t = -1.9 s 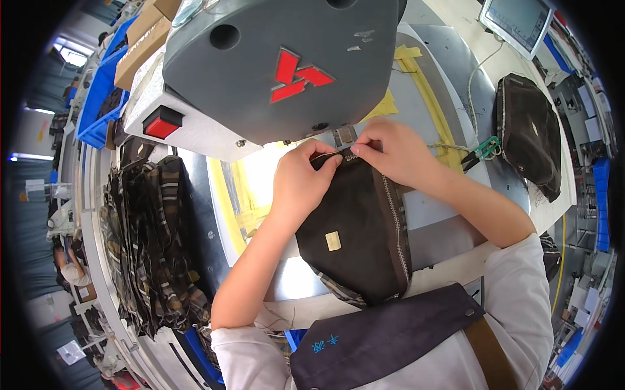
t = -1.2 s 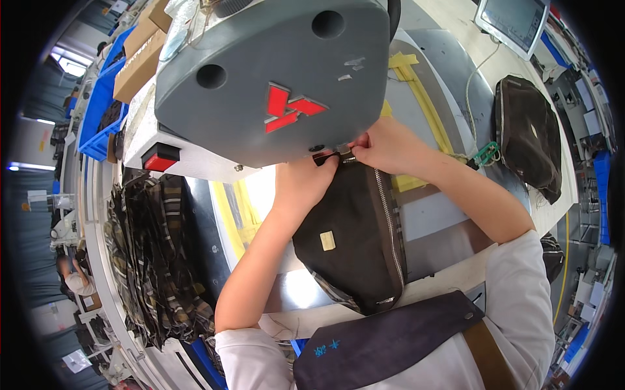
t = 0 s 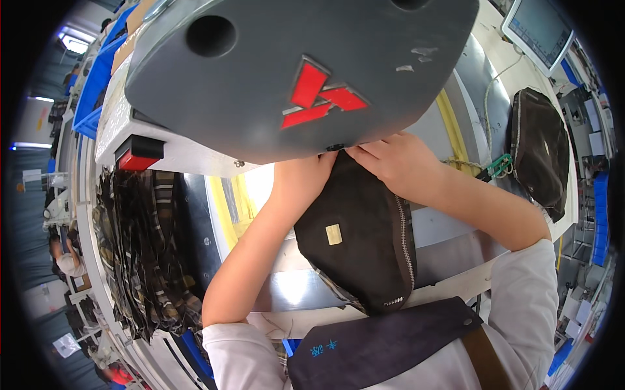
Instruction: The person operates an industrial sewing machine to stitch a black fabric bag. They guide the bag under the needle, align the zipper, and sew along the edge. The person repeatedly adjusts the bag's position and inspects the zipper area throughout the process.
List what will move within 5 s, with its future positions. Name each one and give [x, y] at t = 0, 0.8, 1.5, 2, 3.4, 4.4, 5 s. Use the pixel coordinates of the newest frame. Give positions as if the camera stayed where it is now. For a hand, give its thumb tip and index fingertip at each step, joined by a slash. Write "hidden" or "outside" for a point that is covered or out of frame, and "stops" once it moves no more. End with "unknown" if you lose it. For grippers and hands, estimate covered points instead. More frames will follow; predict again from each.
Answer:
black zippered fabric bag: [358, 231] [361, 230] [359, 232] [354, 233] [352, 232] [346, 230] [352, 234]
left hand: [333, 145]/[329, 133] [347, 189]/[347, 154] [346, 188]/[347, 155] [338, 189]/[348, 156] [337, 188]/[346, 157] [332, 186]/[344, 155] [342, 190]/[345, 152]
right hand: [370, 164]/[357, 148] [372, 143]/[378, 134] [370, 152]/[373, 139] [369, 149]/[371, 137] [374, 142]/[371, 140] [371, 151]/[365, 149] [377, 169]/[362, 148]

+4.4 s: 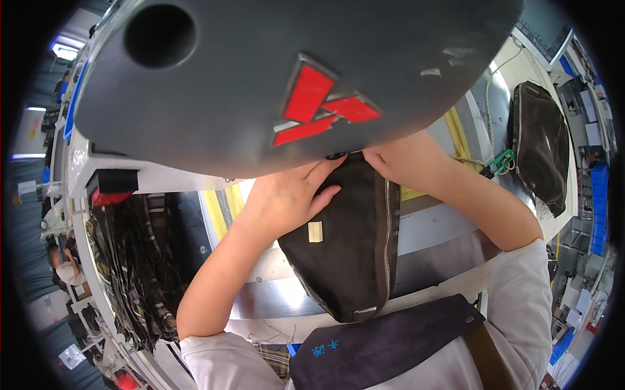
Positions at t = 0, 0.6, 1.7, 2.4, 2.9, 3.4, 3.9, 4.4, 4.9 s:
left hand: [328, 188]/[339, 155] [338, 192]/[340, 152] [344, 194]/[343, 153] [344, 193]/[343, 152] stops
right hand: [368, 150]/[362, 148] [375, 168]/[359, 147] [377, 175]/[359, 146] stops

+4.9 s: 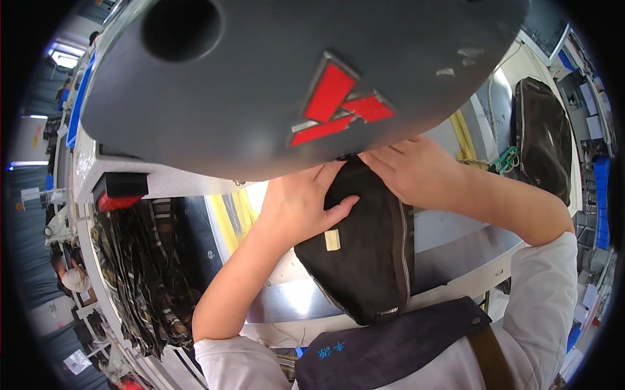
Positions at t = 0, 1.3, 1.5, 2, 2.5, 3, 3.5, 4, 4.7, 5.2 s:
black zippered fabric bag: [359, 241] [364, 239] [364, 239] [364, 239] [358, 232] [360, 233] [342, 241] [346, 289] stops
green thread snips: [505, 160] [505, 160] [505, 160] [505, 160] [505, 160] [505, 160] [505, 160] [504, 173] [383, 192] [402, 154]
left hand: [347, 196]/[346, 153] [350, 194]/[346, 155] [349, 194]/[344, 156] [348, 194]/[345, 157] [342, 178]/[335, 146] [345, 182]/[336, 146] [319, 168]/[308, 155] [342, 248]/[349, 231] [345, 248]/[350, 234] [346, 242]/[348, 231]

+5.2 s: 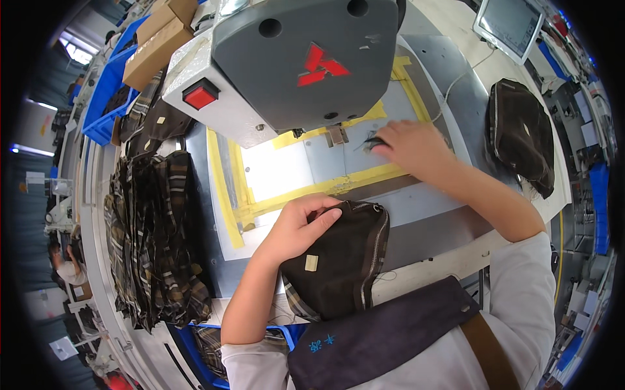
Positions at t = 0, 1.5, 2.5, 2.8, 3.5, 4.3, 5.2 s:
black zippered fabric bag: [336, 258] [355, 246] [363, 257] [363, 253] [365, 245] stops
green thread snips: [383, 140] [411, 136] stops
left hand: [336, 215]/[339, 208] [356, 211]/[354, 205] [366, 230]/[366, 243] [363, 220]/[361, 236] [360, 220]/[357, 216] [356, 212]/[357, 208] [351, 215]/[349, 202]
right hand: [377, 154]/[385, 145] [369, 210]/[376, 203] [379, 239]/[398, 225] [378, 230]/[395, 219] [374, 206]/[374, 201] [370, 209]/[370, 202] [368, 205]/[376, 200]

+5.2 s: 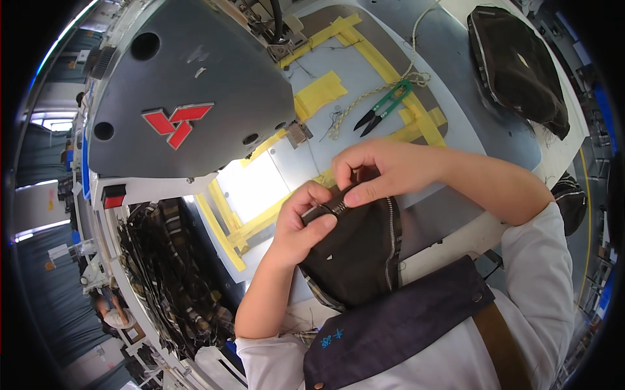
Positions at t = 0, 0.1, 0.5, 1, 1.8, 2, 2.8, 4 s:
black zippered fabric bag: [353, 248] [351, 245] [366, 233] [363, 229] [361, 229] [359, 230] [359, 235] [362, 236]
left hand: [334, 219]/[330, 203] [329, 207]/[324, 195] [329, 192]/[326, 192] [320, 190]/[320, 192] [329, 201]/[324, 197] [331, 200]/[327, 196] [331, 194]/[328, 199] [326, 205]/[334, 189]
right hand: [348, 205]/[357, 196] [345, 196]/[349, 187] [337, 181]/[343, 174] [339, 172]/[343, 175] [341, 190]/[347, 182] [339, 187]/[345, 179] [343, 187]/[347, 180] [348, 192]/[344, 181]

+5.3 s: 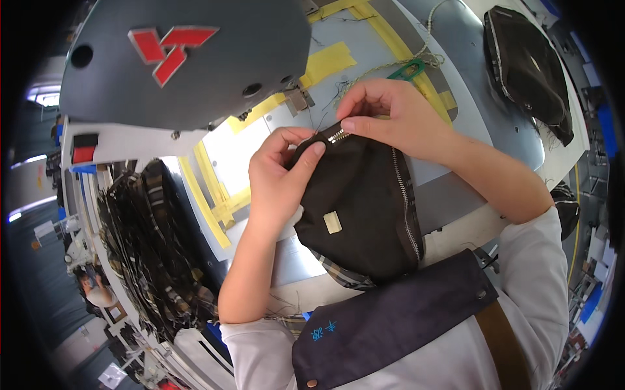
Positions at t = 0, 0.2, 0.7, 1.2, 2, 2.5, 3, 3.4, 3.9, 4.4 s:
black zippered fabric bag: [358, 205] [355, 207] [387, 202] [389, 203] [390, 221] [386, 240] [401, 217] [403, 212] [411, 200] [397, 212]
green thread snips: [403, 73] [403, 73] hidden hidden [392, 92] [434, 49] stops
left hand: [317, 146]/[313, 139] [317, 144]/[309, 140] [334, 169]/[315, 173] [338, 175]/[322, 179] [328, 207]/[320, 197] [320, 246]/[326, 250] [310, 242]/[310, 243] [318, 211]/[300, 212] [299, 203]/[308, 208] [314, 199]/[320, 198]
right hand: [345, 128]/[342, 121] [346, 122]/[343, 113] [335, 136]/[334, 126] [340, 142]/[339, 133] [398, 99]/[385, 86] [426, 202]/[407, 171] [425, 174]/[410, 153] [440, 171]/[415, 158] [459, 155]/[422, 141] [394, 163]/[369, 134]

